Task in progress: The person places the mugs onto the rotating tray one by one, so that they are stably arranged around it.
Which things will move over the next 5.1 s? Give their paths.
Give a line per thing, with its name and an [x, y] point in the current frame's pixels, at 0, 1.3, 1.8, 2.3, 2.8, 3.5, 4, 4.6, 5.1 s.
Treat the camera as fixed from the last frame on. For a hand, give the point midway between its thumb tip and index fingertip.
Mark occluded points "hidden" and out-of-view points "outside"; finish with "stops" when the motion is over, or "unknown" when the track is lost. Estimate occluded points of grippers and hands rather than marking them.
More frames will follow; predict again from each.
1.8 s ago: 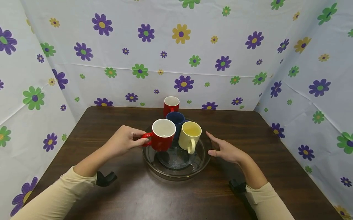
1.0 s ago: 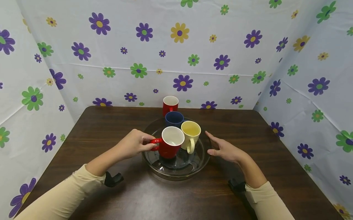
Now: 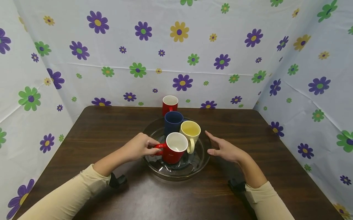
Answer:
red mug with white inside: [175, 148] [179, 149] [179, 149] [179, 149] [179, 149] [181, 149] [182, 148] stops
dark blue mug: [174, 122] [174, 122] [174, 122] [174, 122] [174, 122] [167, 124] [165, 124] [163, 126] [162, 127]
pale yellow mug: [190, 133] [190, 133] [190, 133] [190, 133] [190, 133] [187, 128] [185, 127] [183, 126] [182, 126]
left hand: [160, 153] [165, 154] [162, 150] [145, 130] [143, 134] [142, 139] [143, 140] [141, 143] [143, 134]

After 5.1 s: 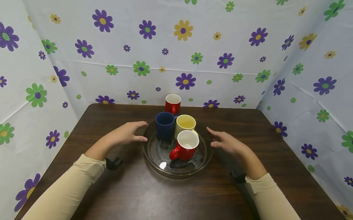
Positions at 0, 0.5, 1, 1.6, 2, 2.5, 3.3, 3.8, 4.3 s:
dark blue mug: [165, 125] [164, 126] [164, 126] [162, 128] [161, 129] [158, 132] [157, 134] [156, 137] [156, 138]
pale yellow mug: [185, 125] [184, 125] [184, 125] [182, 125] [181, 125] [177, 126] [176, 126] [174, 127] [172, 127]
left hand: [146, 132] [145, 136] [144, 137] [141, 143] [136, 143] [137, 140] [144, 141] [145, 148] [143, 141]
right hand: [209, 137] [210, 137] [210, 144] [210, 142] [211, 141] [211, 137] [211, 144] [211, 141] [211, 139]

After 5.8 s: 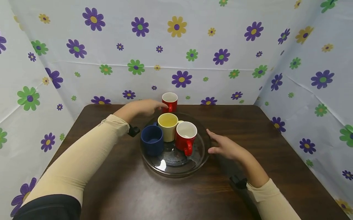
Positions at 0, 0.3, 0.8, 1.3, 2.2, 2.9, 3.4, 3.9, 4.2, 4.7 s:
red mug with white inside: [170, 102] [170, 102] [170, 102] [165, 102] [163, 101] [153, 99] [142, 98] [134, 99] [134, 101] [138, 110]
left hand: [161, 109] [164, 108] [165, 110] [152, 106] [153, 106] [142, 103] [129, 103] [118, 105] [115, 109] [118, 119]

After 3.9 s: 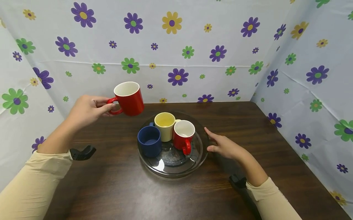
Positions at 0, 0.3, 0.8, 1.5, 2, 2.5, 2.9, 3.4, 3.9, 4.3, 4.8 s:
red mug with white inside: [129, 99] [129, 102] [134, 111] [147, 127] [152, 136] [162, 144] [164, 147] [167, 149] [170, 150] stops
left hand: [113, 106] [110, 109] [113, 121] [127, 138] [133, 149] [145, 157] [148, 160] [151, 159] [154, 158] [154, 157] [153, 153]

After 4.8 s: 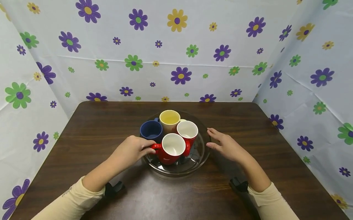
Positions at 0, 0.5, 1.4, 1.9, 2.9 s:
left hand: [156, 152] [154, 149] [151, 147] [147, 137] [150, 137]
right hand: [208, 138] [206, 137] [206, 136] [193, 143] [190, 142]

